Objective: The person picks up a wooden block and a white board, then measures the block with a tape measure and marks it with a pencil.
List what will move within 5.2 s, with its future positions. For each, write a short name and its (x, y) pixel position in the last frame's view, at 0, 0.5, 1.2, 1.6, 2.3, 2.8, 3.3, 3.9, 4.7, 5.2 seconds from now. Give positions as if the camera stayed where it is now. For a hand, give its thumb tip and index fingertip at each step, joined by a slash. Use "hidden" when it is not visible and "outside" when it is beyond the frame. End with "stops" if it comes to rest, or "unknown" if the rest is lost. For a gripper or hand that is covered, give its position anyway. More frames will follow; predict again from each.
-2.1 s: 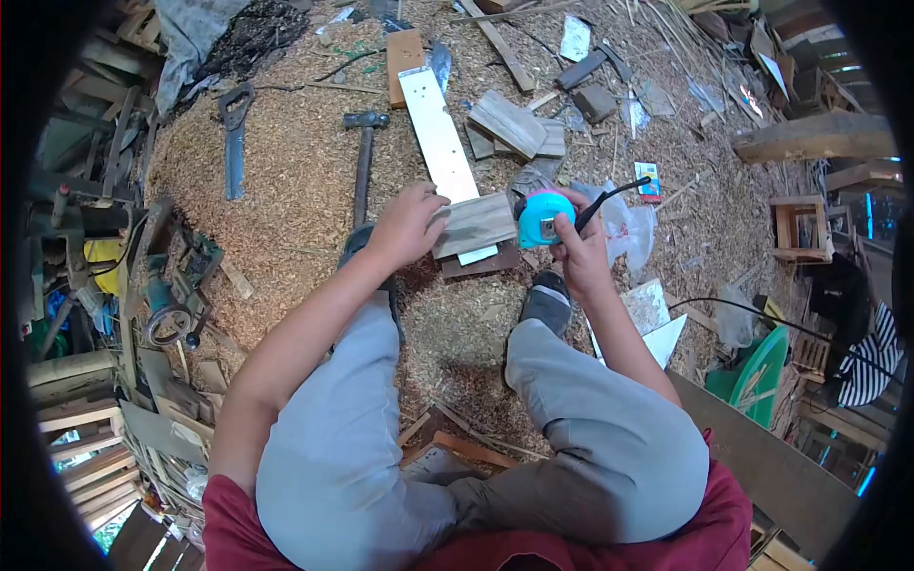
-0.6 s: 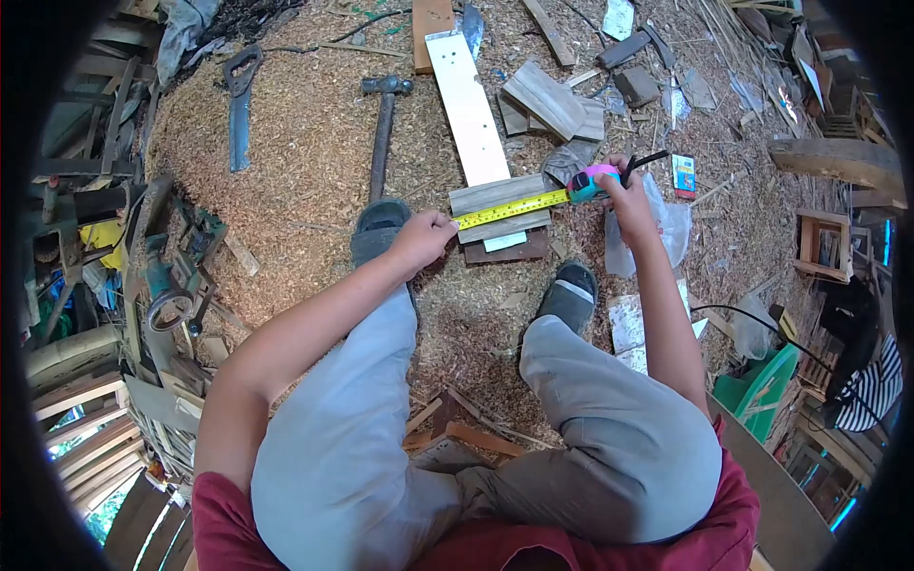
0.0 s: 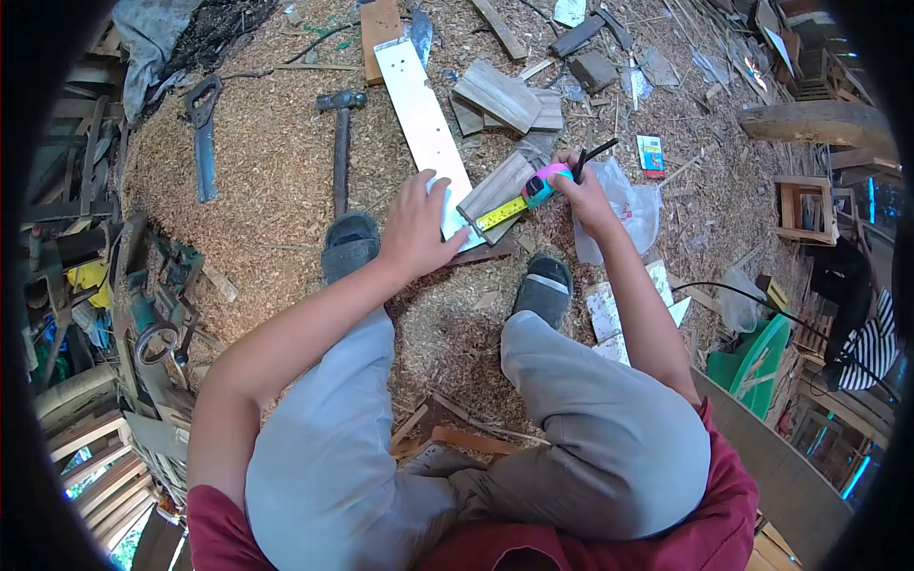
grey-brown wooden block: (497, 196) (504, 186) (434, 212) (431, 214) (425, 218) (429, 217) (421, 218) (421, 227) (456, 197) (454, 199)
pink and turquoise tape measure: (547, 184) (541, 189) (525, 193) (506, 199) (505, 205) (506, 204) (500, 188) (486, 181) (539, 168) (499, 175)
black pencil: (578, 167) (573, 172) (559, 181) (539, 187) (539, 193) (538, 191) (532, 173) hidden hidden hidden
left hand: (462, 231)/(443, 179) (499, 240)/(481, 176) (407, 249)/(412, 185) (402, 251)/(410, 189) (390, 248)/(395, 196) (390, 230)/(384, 215) (397, 220)/(391, 189) (429, 208)/(431, 175) (457, 225)/(465, 178) (456, 180)/(459, 181)
right hand: (547, 178)/(550, 166) (541, 184)/(545, 173) (525, 193)/(532, 179) (504, 202)/(513, 186) (504, 209)/(512, 191) (503, 208)/(512, 189) (498, 189)/(509, 173) (488, 183)/(498, 163) (547, 165)/(554, 156) (502, 174)/(509, 157)

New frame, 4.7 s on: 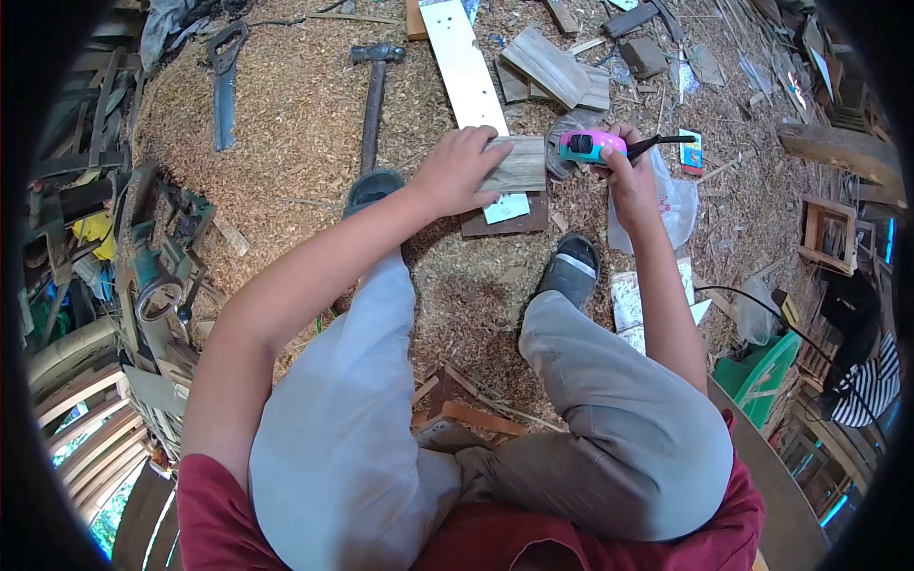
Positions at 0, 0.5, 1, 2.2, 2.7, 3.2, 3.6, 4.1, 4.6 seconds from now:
pink and turquoise tape measure: (590, 147) (549, 147) (617, 147) (574, 149) (573, 149) (588, 167) (590, 175) (581, 177) (580, 178)
black pencil: hidden hidden hidden (609, 143) (608, 143) (623, 163) (625, 171) (615, 174) (615, 174)
left hand: (494, 194)/(508, 146) (502, 147)/(503, 148) (441, 145)/(435, 148) (451, 151)/(440, 152) (452, 150)/(444, 157) (444, 176)/(437, 184) (453, 179)/(444, 184) (461, 174)/(450, 178) (460, 177)/(450, 184)
right hand: (600, 145)/(606, 136) (554, 147)/(562, 131) (624, 142)/(626, 135) (574, 148)/(583, 135) (573, 150)/(580, 137) (592, 168)/(596, 155) (592, 176)/(596, 164) (584, 178)/(587, 168) (582, 179)/(585, 167)

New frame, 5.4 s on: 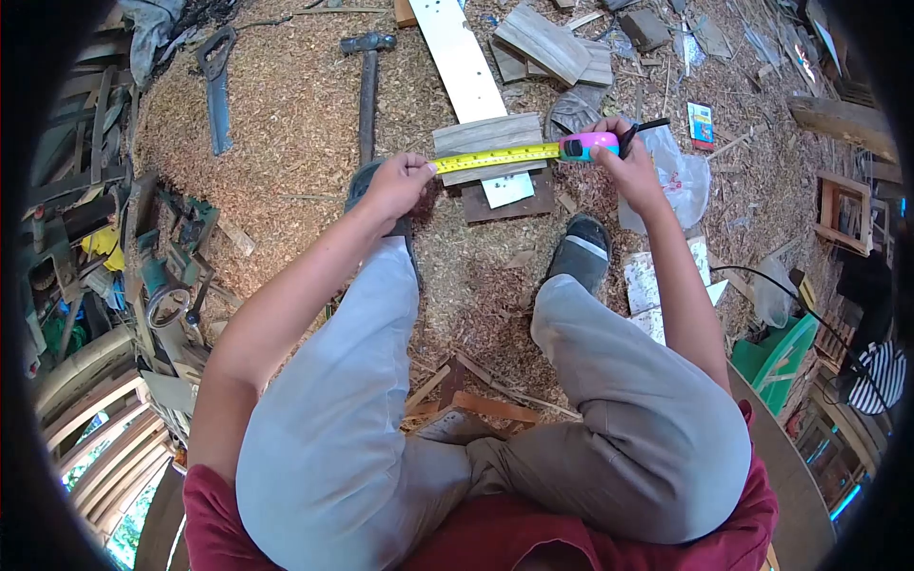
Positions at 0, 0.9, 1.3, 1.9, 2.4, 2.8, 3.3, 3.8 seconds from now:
pink and turquoise tape measure: (588, 147) (572, 133) (571, 134) (571, 132) (570, 131) (570, 132) (571, 132) (573, 144)
black pencil: (626, 140) (607, 127) (605, 130) (606, 124) (605, 123) (605, 124) (605, 126) (610, 138)
left hand: (436, 166)/(431, 168) (447, 153)/(437, 157) (449, 154)/(434, 156) (450, 153)/(440, 153) (447, 152)/(435, 150) (444, 150)/(435, 150) (445, 151)/(439, 158) (443, 162)/(437, 164)
right hand: (590, 149)/(596, 134) (569, 133)/(577, 122) (568, 137)/(577, 121) (569, 132)/(577, 121) (569, 132)/(576, 120) (570, 132)/(575, 118) (571, 134)/(577, 120) (573, 145)/(579, 132)

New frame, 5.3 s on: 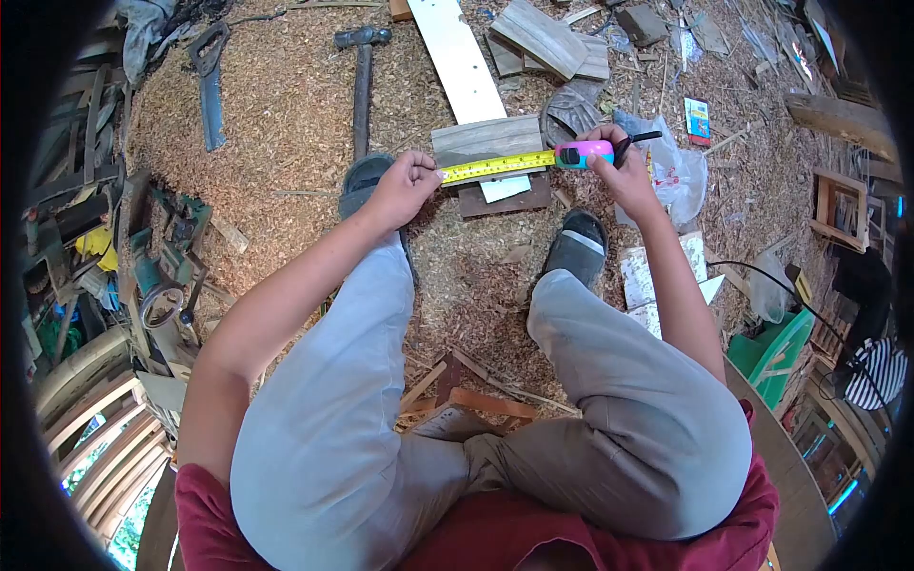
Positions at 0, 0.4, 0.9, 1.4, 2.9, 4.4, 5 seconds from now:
pink and turquoise tape measure: (584, 154) (585, 157) (581, 159) (573, 157) (566, 160) (567, 143) (566, 132)
black pencil: (620, 151) (621, 153) (618, 155) (608, 151) (587, 125) (581, 97) (593, 84)
left hand: (441, 174)/(433, 166) (441, 178)/(434, 169) (442, 177)/(434, 168) (441, 175)/(432, 164) (442, 179)/(435, 172) (448, 182)/(438, 177) (444, 174)/(427, 114)
right hand: (587, 158)/(589, 141) (587, 159)/(590, 144) (584, 162)/(587, 144) (576, 161)/(577, 144) (554, 162)/(565, 157) (548, 139)/(564, 134) (561, 90)/(566, 112)

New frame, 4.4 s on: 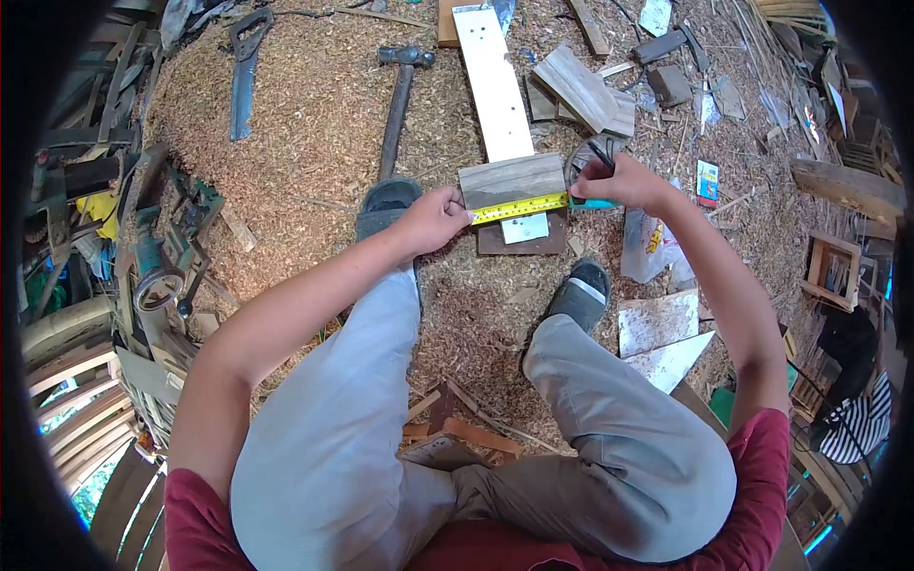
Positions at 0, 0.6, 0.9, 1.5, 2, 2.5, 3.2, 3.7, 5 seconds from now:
grey-brown wooden block: (513, 186) (513, 186) (524, 170) stops
black pencil: (610, 154) (623, 143) (625, 138) (628, 169) (621, 177) (649, 163) (623, 247) (570, 245) (565, 241)
left hand: (471, 218)/(461, 211) (471, 210)/(465, 149) (482, 203)/(559, 180) (483, 203)/(574, 193) stops
right hand: (574, 191)/(587, 187) (593, 145)/(593, 166) (606, 139)/(599, 163) (620, 140)/(600, 158) (619, 154)/(603, 162) (648, 152)/(644, 158) (606, 217)/(581, 220) (539, 225)/(548, 222) (535, 220)/(546, 217)

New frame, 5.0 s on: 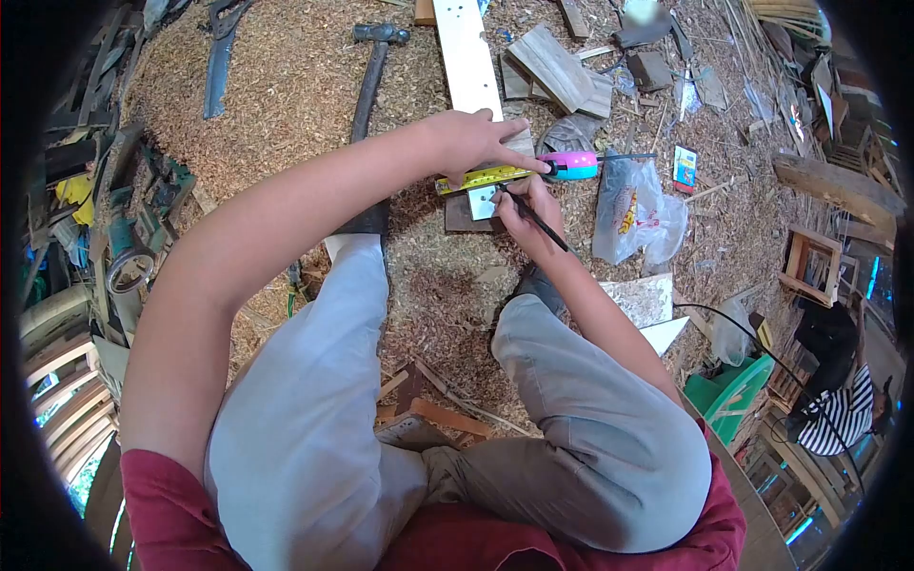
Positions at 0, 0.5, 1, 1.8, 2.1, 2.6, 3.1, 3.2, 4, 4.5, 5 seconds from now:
grey-brown wooden block: (501, 147) (501, 147) (502, 147) (499, 147) (500, 148) (501, 148) (501, 148) (500, 148) (500, 147) (488, 152) (480, 151)
black pencil: (534, 218) (535, 217) (537, 217) (537, 218) (535, 218) (534, 218) (534, 217) (535, 218) (607, 192) (593, 185) (595, 201)
left hand: (446, 172)/(543, 174) (446, 174)/(543, 172) (445, 172)/(542, 172) (445, 174)/(543, 171) (446, 172)/(542, 172) (446, 172)/(542, 172) (447, 174)/(544, 171) (446, 175)/(543, 171) (447, 171)/(543, 171) (448, 176)/(462, 107) (432, 142)/(435, 154)
right hand: (503, 197)/(515, 194) (502, 197)/(512, 193) (500, 198)/(514, 194) (500, 197)/(511, 191) (500, 197)/(512, 192) (498, 196)/(511, 192) (502, 197)/(513, 194) (502, 198)/(513, 195) (566, 183)/(573, 138) (568, 188)/(568, 154) (561, 190)/(566, 156)

